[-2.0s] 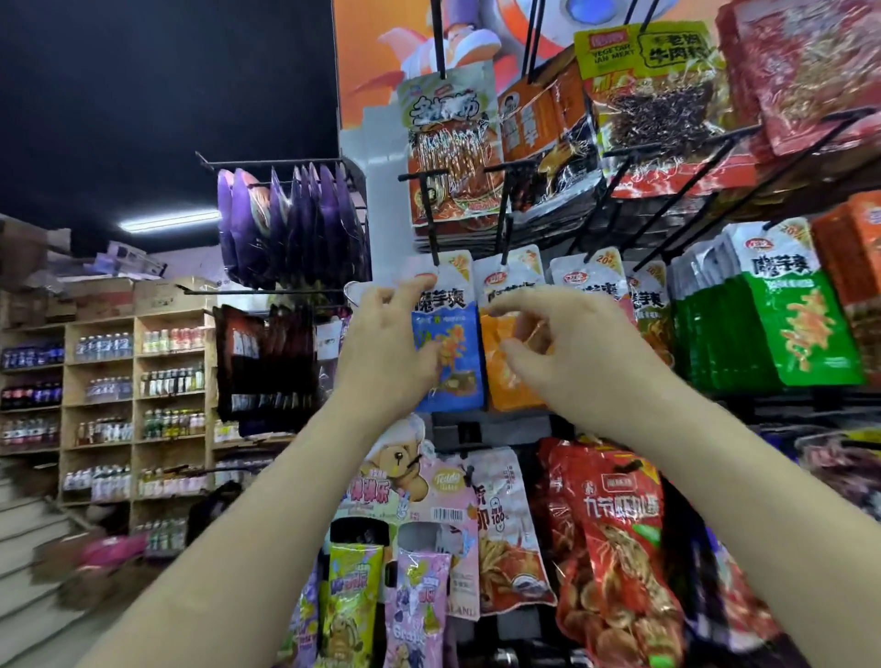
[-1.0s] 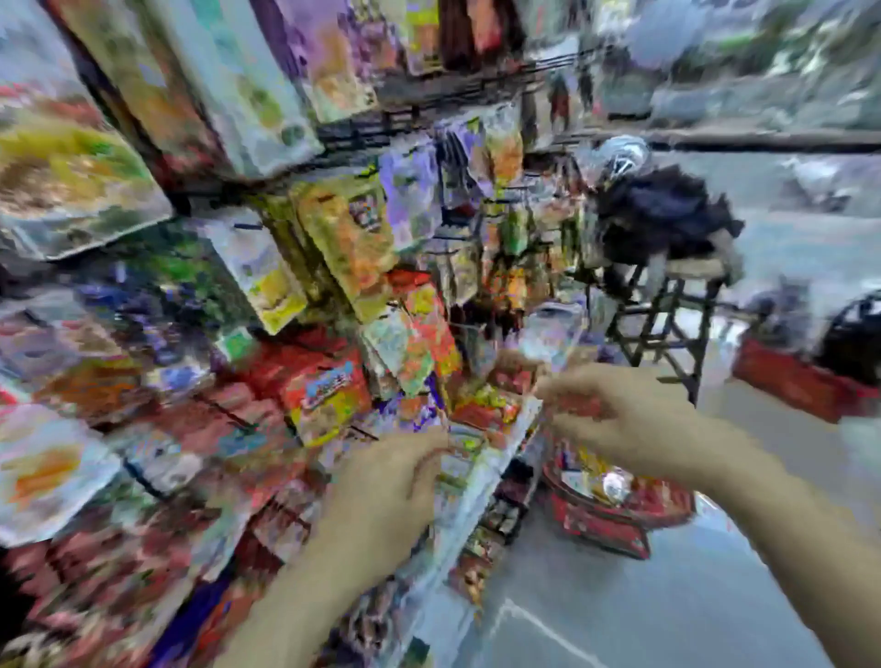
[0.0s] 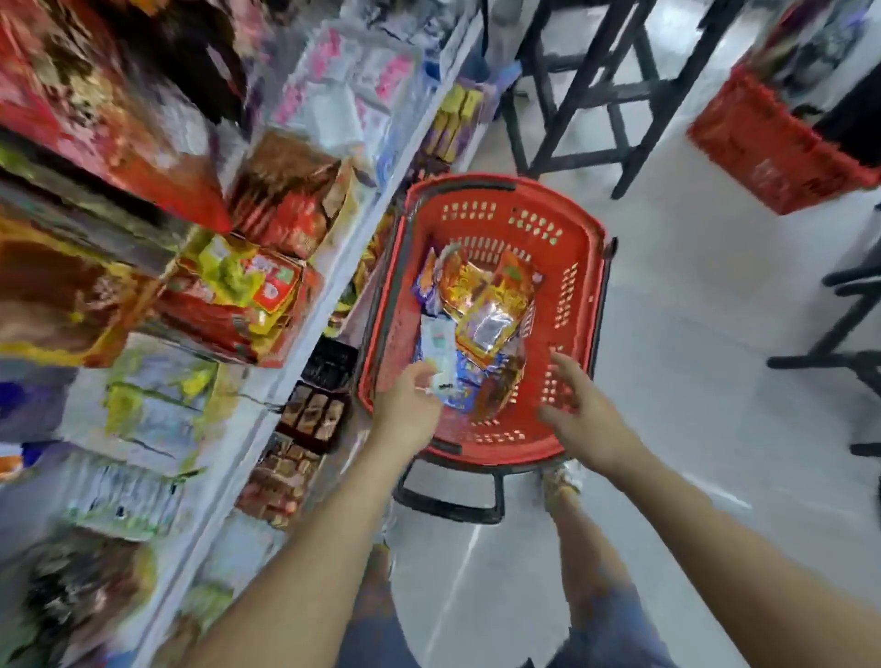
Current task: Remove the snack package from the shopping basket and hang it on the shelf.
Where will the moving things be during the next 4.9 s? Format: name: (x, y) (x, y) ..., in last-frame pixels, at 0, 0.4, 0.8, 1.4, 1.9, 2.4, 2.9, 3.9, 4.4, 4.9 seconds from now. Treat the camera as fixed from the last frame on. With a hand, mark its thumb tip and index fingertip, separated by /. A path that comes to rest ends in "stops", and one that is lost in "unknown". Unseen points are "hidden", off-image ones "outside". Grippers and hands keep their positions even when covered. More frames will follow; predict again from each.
red-orange snack packets: (491, 310) (491, 310) (473, 312) (494, 282) (513, 280) (530, 296) (508, 272) (484, 274) (497, 300) (477, 299)
white and mint snack packet: (438, 351) (438, 351) (448, 366) (456, 336) (449, 305) (470, 340) (453, 336) (409, 338) (414, 334) (398, 347)
blue konjac snack packet: hidden hidden hidden hidden hidden hidden (482, 334) (439, 324) (443, 341) (419, 387)
left hand: (430, 399)/(433, 369) (457, 333)/(435, 327) (466, 332)/(427, 319) (461, 306)/(450, 290) (452, 278)/(444, 254) (503, 302)/(488, 246) (481, 288)/(463, 296) (424, 279)/(396, 252) (435, 274)/(438, 283) (441, 299)/(423, 281)
right hand: (536, 409)/(544, 353) (471, 336)/(471, 287) (477, 328)/(480, 280) (478, 274)/(486, 257) (497, 267)/(490, 252) (499, 298)/(476, 250) (545, 256)/(533, 214) (505, 274)/(498, 263) (492, 264)/(486, 256) (481, 241)/(477, 228)

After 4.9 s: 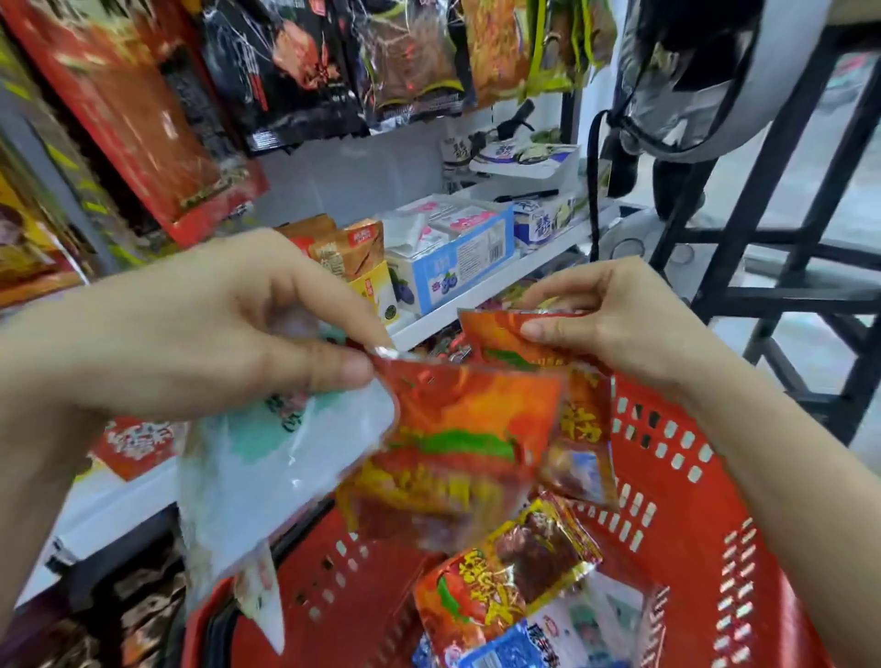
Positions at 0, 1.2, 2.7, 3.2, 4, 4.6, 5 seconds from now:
red-orange snack packets: (489, 434) (466, 395) outside outside outside outside outside
white and mint snack packet: (275, 461) (346, 390) outside outside outside outside outside
blue konjac snack packet: (259, 595) (433, 438) outside outside outside outside outside
left hand: (399, 385)/(387, 357) (357, 257)/(353, 255) outside outside outside outside outside
right hand: (520, 332)/(517, 313) (402, 277)/(395, 249) outside outside outside outside outside

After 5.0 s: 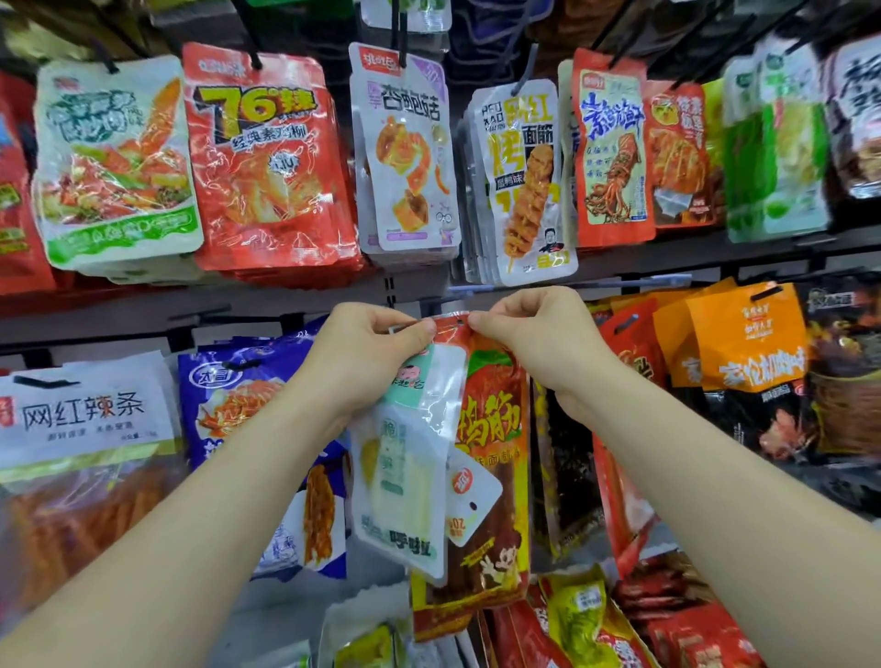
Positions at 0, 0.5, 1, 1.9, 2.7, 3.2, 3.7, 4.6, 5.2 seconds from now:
red-orange snack packets: (485, 475) (486, 487) (474, 430) (474, 430) (474, 430) (474, 430) hidden hidden hidden
white and mint snack packet: (405, 457) (402, 457) (402, 460) hidden hidden hidden outside outside outside
blue konjac snack packet: (468, 493) (465, 485) (472, 479) hidden hidden hidden outside outside outside
left hand: (439, 322)/(439, 339) (429, 329)/(429, 339) (386, 327)/(380, 320) unknown
right hand: (466, 314)/(485, 327) (465, 327)/(489, 331) (435, 478)/(438, 428) unknown

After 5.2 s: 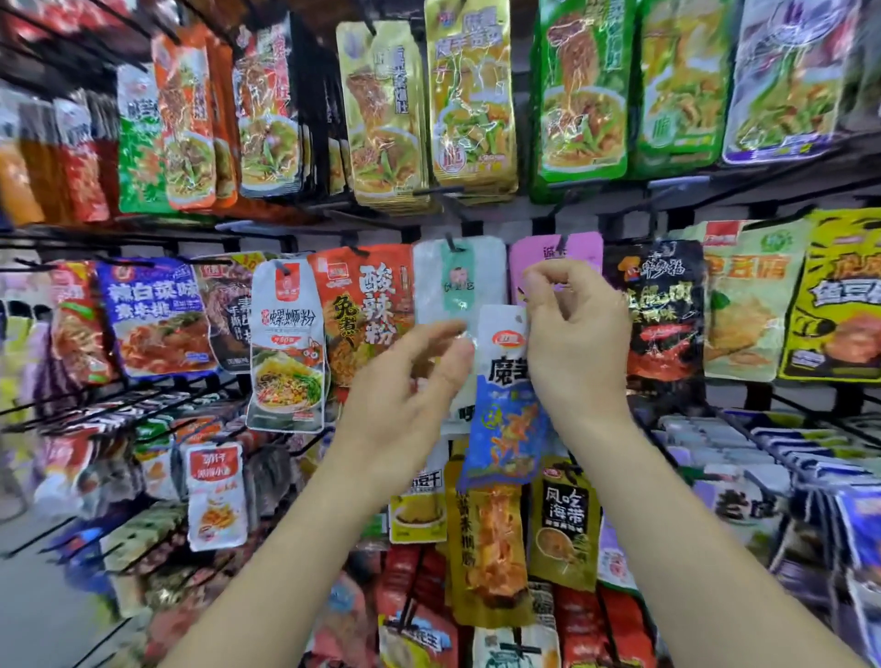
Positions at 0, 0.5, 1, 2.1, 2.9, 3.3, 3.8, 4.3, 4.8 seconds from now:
blue konjac snack packet: (504, 402) (323, 433) outside outside outside outside outside hidden hidden
left hand: (486, 350)/(481, 331) (317, 430)/(335, 418) outside outside outside outside outside outside outside
right hand: (532, 271)/(519, 278) (316, 346)/(304, 354) outside outside outside outside outside outside unknown

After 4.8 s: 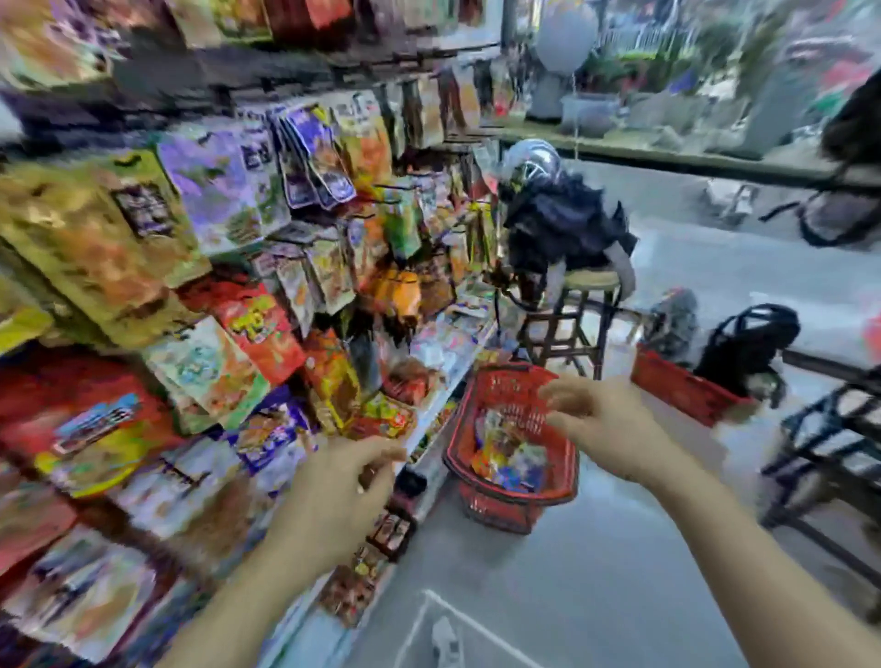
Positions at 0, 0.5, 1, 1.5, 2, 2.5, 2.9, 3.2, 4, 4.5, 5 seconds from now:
red-orange snack packet: (496, 438) (496, 438) (496, 438) (496, 438) (513, 460) (527, 447) (529, 423) (530, 422) (525, 420) (525, 404) (512, 397)
pair of blue konjac snack packets: hidden (509, 485) (509, 485) (509, 485) (517, 496) (522, 479) (507, 432) (508, 430) (503, 418) (483, 406) (486, 405)
pair of white and mint snack packets: hidden (498, 412) (498, 412) (492, 425) (516, 436) (521, 421) (524, 406) (518, 406) (505, 434) hidden hidden
left hand: (393, 470)/(412, 461) (474, 401)/(484, 398) (508, 429)/(502, 420) (495, 471)/(478, 462) (507, 503)/(482, 484) (508, 476)/(499, 473) (492, 422)/(496, 419) (500, 421)/(500, 416) (488, 408)/(489, 406) (471, 392)/(477, 391) (474, 390)/(484, 387)
right hand: (547, 421)/(532, 402) (584, 406)/(580, 396) (539, 408)/(540, 401) (489, 434)/(487, 406) (515, 423)/(521, 420) (520, 413)/(513, 404) (519, 399)/(511, 391) (511, 403)/(509, 408) (513, 404)/(508, 404) (519, 390)/(517, 389) (510, 382)/(515, 389)

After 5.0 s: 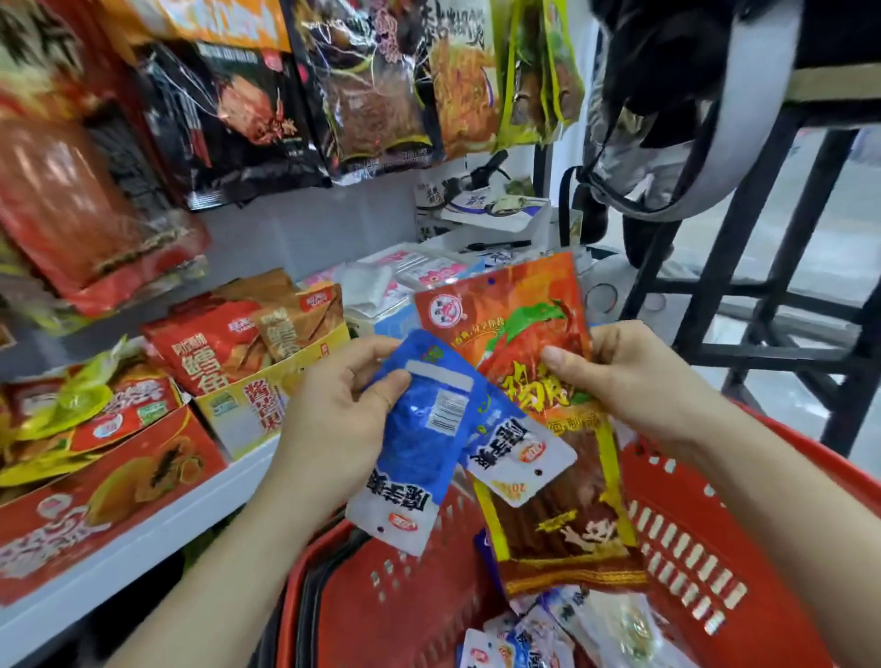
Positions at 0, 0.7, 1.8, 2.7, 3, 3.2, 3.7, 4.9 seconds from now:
red-orange snack packet: (544, 420) (243, 204) outside outside outside outside outside outside
pair of blue konjac snack packets: (440, 438) outside hidden hidden hidden outside outside outside
left hand: (399, 368)/(423, 357) (59, 30)/(62, 29) unknown
right hand: (539, 351)/(560, 392) outside/(233, 113) outside outside outside outside outside outside

